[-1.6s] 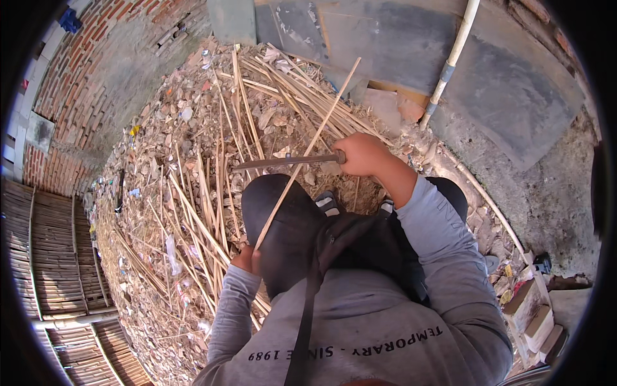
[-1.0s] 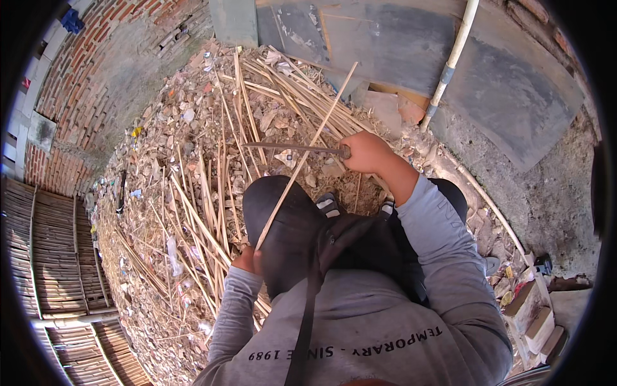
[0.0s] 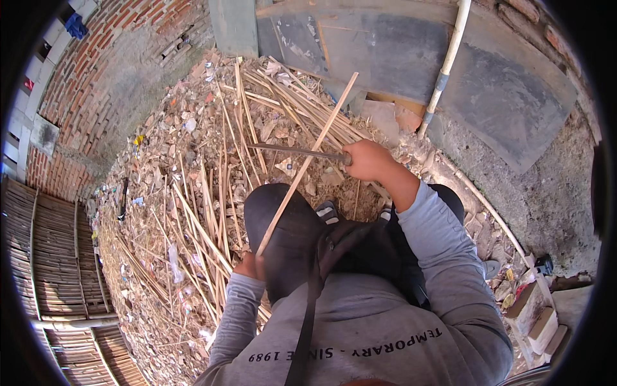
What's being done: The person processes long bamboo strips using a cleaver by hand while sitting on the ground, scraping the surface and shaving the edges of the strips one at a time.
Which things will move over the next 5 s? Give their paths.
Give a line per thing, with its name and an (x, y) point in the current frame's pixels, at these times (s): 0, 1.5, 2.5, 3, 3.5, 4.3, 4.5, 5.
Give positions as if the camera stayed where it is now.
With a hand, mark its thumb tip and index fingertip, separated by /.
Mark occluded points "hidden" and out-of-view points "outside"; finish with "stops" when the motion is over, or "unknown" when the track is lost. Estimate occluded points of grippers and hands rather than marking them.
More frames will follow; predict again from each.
dark long-bladed cleaver: (305, 152) (299, 61) outside hidden (286, 161) (306, 152) (306, 158) (337, 132)
long pale bamboo strip: (283, 206) (238, 110) (342, 46) (269, 37) (285, 193) (282, 216) stops
left hand: (260, 258)/(254, 260) (249, 130)/(246, 129) (333, 153)/(314, 129) (249, 108)/(249, 110) (259, 250)/(260, 251) (255, 257)/(255, 262) stops
right hand: (351, 170)/(349, 160) (324, 126)/(331, 119) (326, 19)/(327, 9) outside (328, 176)/(332, 164) (343, 170)/(347, 163) (346, 173)/(348, 163) (356, 157)/(358, 150)

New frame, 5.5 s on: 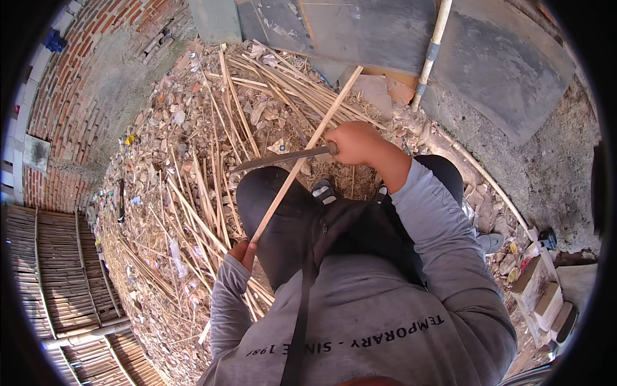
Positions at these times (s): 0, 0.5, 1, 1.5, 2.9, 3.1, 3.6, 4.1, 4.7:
dark long-bladed cleaver: (291, 155) (291, 149) (288, 153) (283, 165) (284, 154) (319, 120) (319, 120) (325, 111) (327, 102)
right hand: (331, 158)/(336, 147) (334, 153)/(337, 145) (335, 158)/(332, 147) (331, 165)/(328, 155) (331, 163)/(335, 152) (343, 144)/(346, 136) (342, 144)/(344, 137) (343, 139)/(346, 128) (348, 127)/(353, 119)

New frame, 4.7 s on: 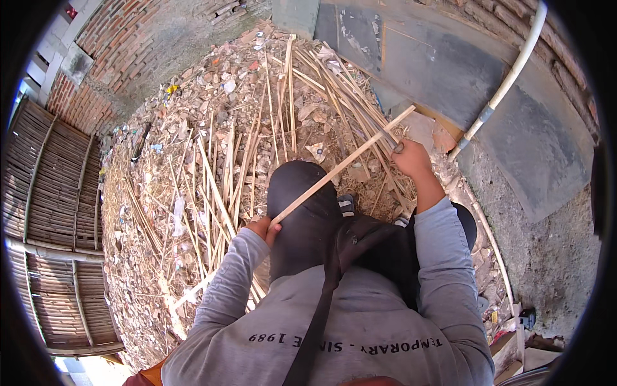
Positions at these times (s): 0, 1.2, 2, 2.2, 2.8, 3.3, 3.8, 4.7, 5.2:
dark long-bladed cleaver: (380, 125) (446, 124) (398, 212) (393, 214) (393, 210) (394, 208) (383, 191) (547, 194) hidden
long pale bamboo strip: hidden hidden hidden hidden hidden hidden hidden (445, 149) (437, 187)
left hand: (278, 226)/(268, 228) (252, 213)/(249, 210) (291, 144)/(288, 146) (294, 142)/(290, 146) (293, 144)/(288, 148) (293, 144)/(288, 150) (277, 148)/(275, 154) (336, 142)/(329, 141) (377, 179)/(389, 140)
right hand: (391, 155)/(397, 149) (447, 157)/(455, 154) (413, 232)/(417, 232) (407, 233)/(410, 233) (403, 234)/(406, 233) (405, 230)/(408, 226) (395, 220)/(393, 217) (508, 229)/(513, 225) (528, 304)/(534, 301)

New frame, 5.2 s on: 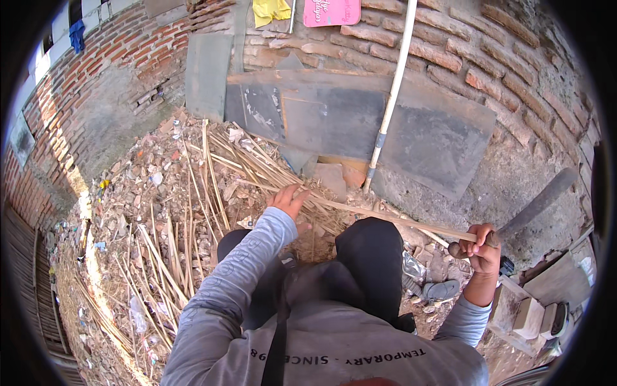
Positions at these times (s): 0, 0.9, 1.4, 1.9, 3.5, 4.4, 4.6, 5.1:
dark long-bladed cleaver: (525, 214) (509, 198) (316, 197) (271, 222) (262, 234) (257, 234) (269, 208) (269, 207)
long pale bamboo strip: (352, 209) (288, 203) (258, 228) (248, 256) stops
left hand: (306, 225)/(306, 191) (252, 234)/(245, 228) (235, 270)/(232, 277) (234, 294)/(229, 303) (236, 289)/(228, 298) stops
right hand: (475, 248)/(480, 243) (470, 236)/(473, 235) (336, 225)/(342, 212) (307, 233)/(307, 224) (299, 233)/(300, 226) (294, 236)/(294, 229) (300, 224)/(302, 219) (303, 222)/(303, 216)

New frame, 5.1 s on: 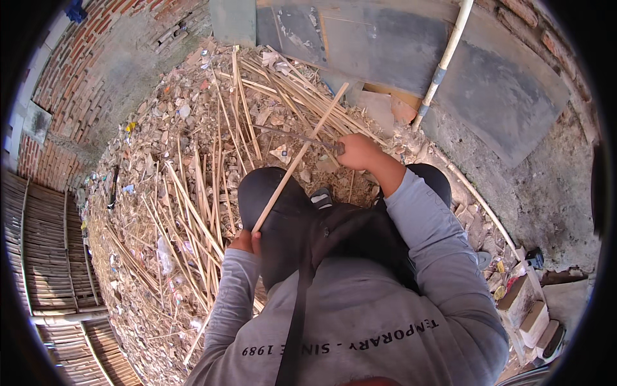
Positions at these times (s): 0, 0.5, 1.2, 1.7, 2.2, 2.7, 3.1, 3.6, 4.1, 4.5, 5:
dark long-bladed cleaver: (303, 138) (307, 135) (313, 122) (291, 168) (302, 134) (294, 157) (294, 156) (294, 157) (295, 157) (301, 152) (312, 134)
right hand: (343, 159)/(343, 150) (342, 160)/(342, 154) (341, 147)/(345, 138) (336, 171)/(334, 164) (335, 158)/(340, 151) (334, 164)/(337, 158) (334, 166)/(337, 160) (330, 167)/(336, 160) (330, 168)/(336, 161) (341, 163)/(344, 152) (343, 155)/(347, 144)

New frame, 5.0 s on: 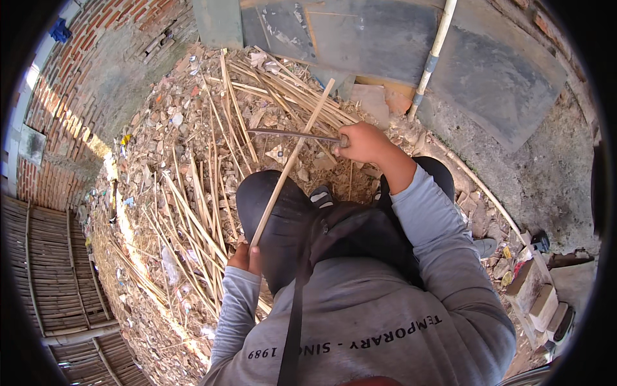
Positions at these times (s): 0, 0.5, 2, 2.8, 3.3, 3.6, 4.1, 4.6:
dark long-bladed cleaver: (304, 135) (299, 137) (295, 137) (291, 149) (287, 153) (287, 153) (285, 165) (284, 168)
right hand: (338, 153)/(341, 142) (340, 153)/(337, 141) (332, 157)/(333, 143) (329, 164)/(332, 152) (328, 168)/(328, 157) stops

